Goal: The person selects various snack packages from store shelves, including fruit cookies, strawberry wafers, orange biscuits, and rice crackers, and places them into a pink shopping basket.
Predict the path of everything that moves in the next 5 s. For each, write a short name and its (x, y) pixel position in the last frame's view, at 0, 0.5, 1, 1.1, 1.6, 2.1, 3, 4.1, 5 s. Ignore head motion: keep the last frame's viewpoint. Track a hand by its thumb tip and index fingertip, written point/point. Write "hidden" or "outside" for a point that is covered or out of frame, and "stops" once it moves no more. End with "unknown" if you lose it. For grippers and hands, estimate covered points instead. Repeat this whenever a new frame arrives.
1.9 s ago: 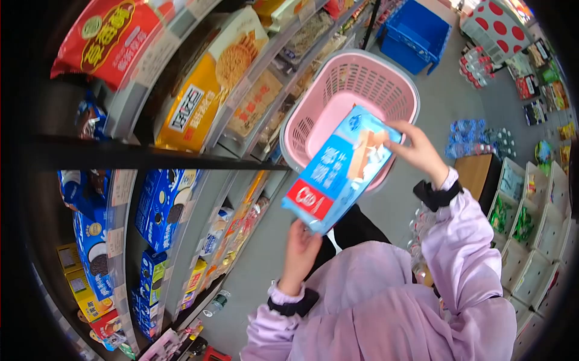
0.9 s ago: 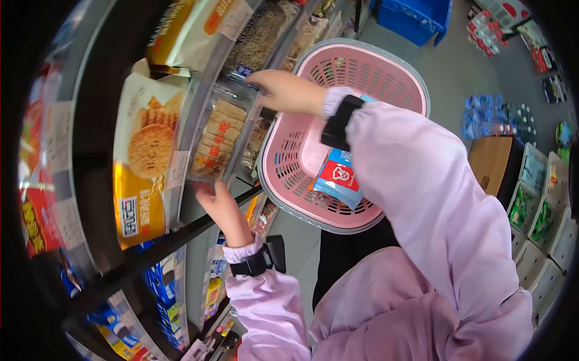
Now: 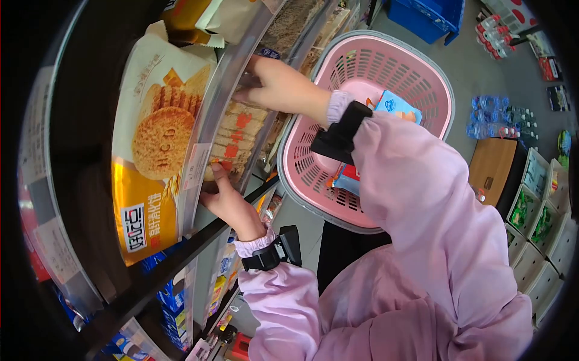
clear pastry box with red lettering: (235, 137) (315, 217) (268, 314) (255, 320) (204, 324) hidden hidden hidden hidden
clear sesame candy box with blue lettering: (289, 27) hidden hidden hidden hidden hidden hidden (296, 26) (290, 59)
left hand: (213, 167)/(207, 168) (296, 250)/(283, 249) (258, 335)/(255, 332) (248, 338)/(247, 336) (194, 333)/(190, 332) (197, 319)/(196, 319) (228, 326)/(220, 322) (251, 73)/(244, 69) (246, 114)/(248, 107)
right hand: (240, 97)/(235, 70) (355, 205)/(367, 185) (270, 320)/(270, 311) (255, 326)/(252, 320) (197, 329)/(193, 324) (193, 321)/(191, 312) (246, 334)/(239, 326) (337, 11)/outside (335, 16)/(340, 10)

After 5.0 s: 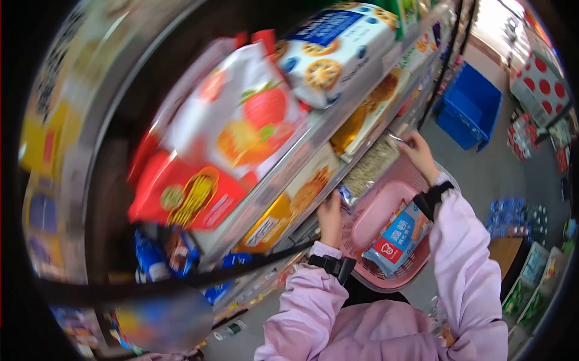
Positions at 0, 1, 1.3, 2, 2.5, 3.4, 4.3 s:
clear sesame candy box with blue lettering: (369, 169) (244, 349) (209, 333) hidden hidden hidden hidden
left hand: (335, 192)/(335, 187) outside/(241, 360) (201, 338)/(198, 333) (201, 322)/(202, 321) (289, 347)/(289, 339) (438, 239)/(438, 230) (397, 105)/(390, 106)
right hand: (399, 146)/(403, 141) (275, 349)/(267, 337) (222, 333)/(216, 322) (218, 306)/(218, 300) (306, 358)/(301, 349) (482, 265)/(477, 256) (418, 95)/(414, 79)

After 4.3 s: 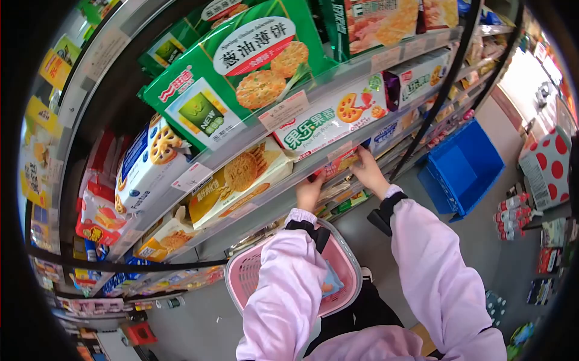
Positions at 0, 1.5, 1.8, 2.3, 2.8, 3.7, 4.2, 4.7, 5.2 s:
small red snack pack: (337, 164) (142, 283) (142, 285) (141, 291) (141, 291) (141, 291) (141, 291) hidden hidden
white and blue wafer pack: (394, 129) (394, 129) (394, 129) (394, 129) (392, 129) (371, 210) (234, 321) (174, 278) (178, 269)
left hand: (322, 171)/(316, 169) (149, 277)/(151, 275) (150, 280)/(149, 278) (232, 321)/(234, 310) (359, 179)/(353, 171) (344, 241)/(341, 236) (208, 343)/(212, 336) (157, 292)/(153, 285) (162, 278)/(158, 271)
right hand: (351, 166)/(356, 144) (159, 282)/(157, 274) (159, 285)/(156, 273) (273, 320)/(270, 304) (415, 138)/(423, 122) (421, 192)/(422, 180) (264, 325)/(256, 310) (180, 288)/(175, 269) (172, 278)/(169, 264)

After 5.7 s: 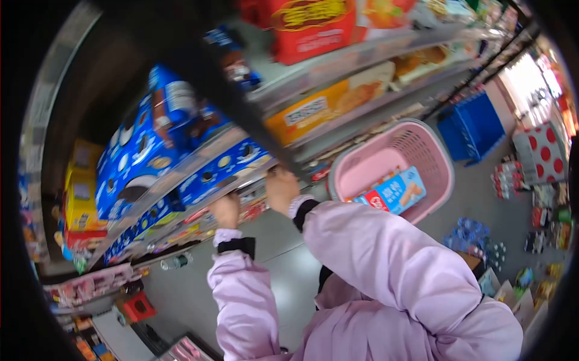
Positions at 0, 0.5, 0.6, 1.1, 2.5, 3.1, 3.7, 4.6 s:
light blue Garden wafer pack: (391, 194) (387, 199) (385, 199) (380, 198) (454, 72) stops
orange and white wafer pack: hidden hidden hidden hidden (419, 169) (397, 186) (382, 191) (428, 89)
left hand: (231, 192)/(226, 183) (370, 208)/(364, 197) (372, 205)/(361, 195) (371, 205)/(360, 206) (459, 80)/(449, 65) (375, 190)/(370, 190) (369, 204)/(362, 203) (411, 112)/(392, 94)
right hand: (272, 186)/(274, 176) (411, 176)/(411, 170) (417, 181)/(419, 176) (414, 184)/(417, 181) (469, 70)/(468, 61) (447, 156)/(441, 142) (403, 189)/(400, 185) (445, 89)/(440, 78)

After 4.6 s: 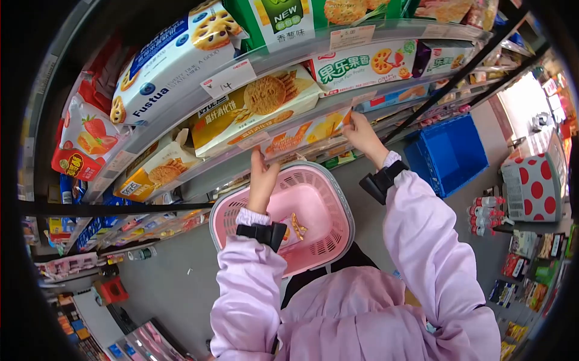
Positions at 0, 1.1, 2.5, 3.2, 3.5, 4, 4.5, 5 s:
orange and white wafer pack: (306, 134) (291, 135) stops
pink strawberry cookie pack: (291, 231) (275, 236) (229, 211) (212, 177) stops
left hand: (275, 165)/(257, 143) (264, 240)/(259, 241) (211, 224)/(208, 215) (194, 188)/(185, 180) (194, 189)/(180, 181) (221, 289)/(214, 272) (217, 342)/(212, 330) (166, 332)/(164, 325)
right hand: (344, 128)/(343, 113) (297, 233)/(297, 227) (255, 211)/(258, 200) (233, 171)/(237, 158) (231, 174)/(236, 154) (263, 284)/(254, 262) (244, 345)/(237, 336) (167, 329)/(166, 324)

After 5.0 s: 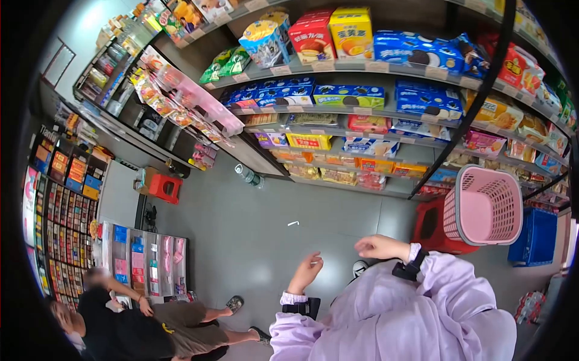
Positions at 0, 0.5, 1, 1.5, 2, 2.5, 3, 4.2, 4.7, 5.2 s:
purple blueberry pastry pack: (271, 139) (271, 139) (271, 139) (271, 141) (268, 141) (263, 153) (257, 187) (464, 191) (461, 199) hidden
left hand: (322, 262)/(319, 253) (275, 183)/(275, 178) (260, 136)/(255, 133) (261, 132)/(259, 128) (258, 144)/(252, 135) (255, 163)/(249, 153) (240, 181)/(245, 178) (474, 199)/(471, 197) (484, 195)/(485, 192) (326, 167)/(326, 165)
right hand: (361, 255)/(356, 249) (295, 180)/(295, 173) (277, 145)/(277, 139) (274, 137)/(278, 135) (282, 139)/(283, 135) (272, 144)/(265, 140) (265, 175)/(277, 166) (474, 213)/(469, 213) (473, 204)/(471, 204) (382, 170)/(386, 159)

